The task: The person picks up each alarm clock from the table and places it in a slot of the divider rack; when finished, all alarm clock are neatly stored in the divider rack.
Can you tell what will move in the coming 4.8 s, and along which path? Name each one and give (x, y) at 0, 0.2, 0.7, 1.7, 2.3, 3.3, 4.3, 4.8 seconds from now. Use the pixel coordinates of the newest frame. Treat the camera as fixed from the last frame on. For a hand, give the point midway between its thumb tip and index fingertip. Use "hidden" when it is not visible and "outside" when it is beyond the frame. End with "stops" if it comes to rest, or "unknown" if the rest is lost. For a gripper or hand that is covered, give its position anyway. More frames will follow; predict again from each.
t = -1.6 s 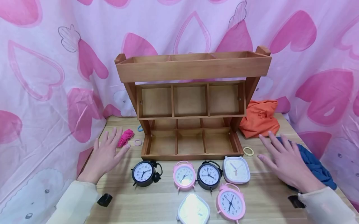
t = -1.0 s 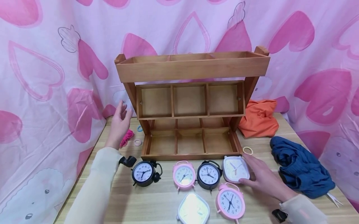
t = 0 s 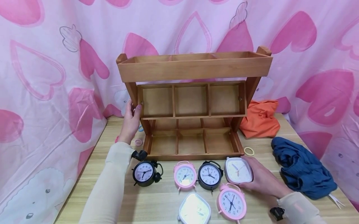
small white square alarm clock: (238, 170) (242, 169) (232, 145) (218, 143) stops
pink round alarm clock: (232, 203) (232, 203) (232, 203) (232, 203) (232, 203) (231, 203) (218, 151) (192, 142)
right hand: (242, 172) (246, 169) (236, 146) (224, 143) (235, 160) (229, 204) (218, 153) (191, 143)

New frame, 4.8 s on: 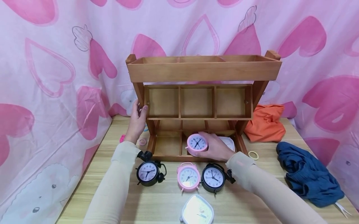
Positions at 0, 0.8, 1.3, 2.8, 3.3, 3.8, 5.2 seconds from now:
black round alarm clock: (213, 178) (213, 178) (213, 178) (213, 178) (218, 169) (188, 142) (164, 144)
right hand: (196, 145) (195, 142) (214, 152) (212, 180) (218, 171) (186, 144) (163, 144)

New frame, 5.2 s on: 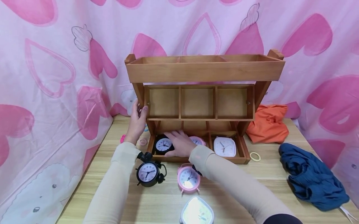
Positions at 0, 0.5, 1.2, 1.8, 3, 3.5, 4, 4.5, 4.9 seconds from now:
large white square alarm clock: (197, 213) (197, 213) (197, 213) (197, 213) (196, 215) (206, 185) (233, 125) (243, 107) (236, 105)
right hand: (163, 144) (178, 147) (200, 189) (197, 212) (194, 219) (206, 186) (234, 128) (244, 107) (237, 104)

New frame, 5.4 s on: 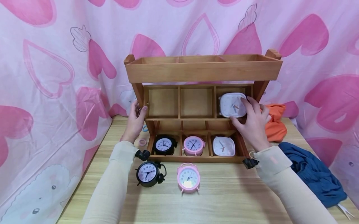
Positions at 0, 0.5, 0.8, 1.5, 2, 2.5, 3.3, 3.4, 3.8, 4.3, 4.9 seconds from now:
pink twin-bell alarm clock: (188, 178) (188, 178) (188, 178) (188, 178) (188, 178) (188, 180) (200, 129) (202, 121) (204, 102) (198, 102) (198, 106)
right hand: (238, 108) (227, 126) (212, 150) (188, 178) (187, 179) (186, 181) (201, 132) (203, 123) (203, 104) (198, 104) (198, 108)

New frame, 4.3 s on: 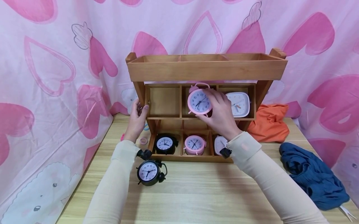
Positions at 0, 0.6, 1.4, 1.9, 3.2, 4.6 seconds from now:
black twin-bell alarm clock: (149, 172) (149, 172) (149, 172) (149, 172) (148, 172) (172, 141)
right hand: (200, 103) (200, 107) (196, 121) (168, 161) (146, 174) (173, 142)

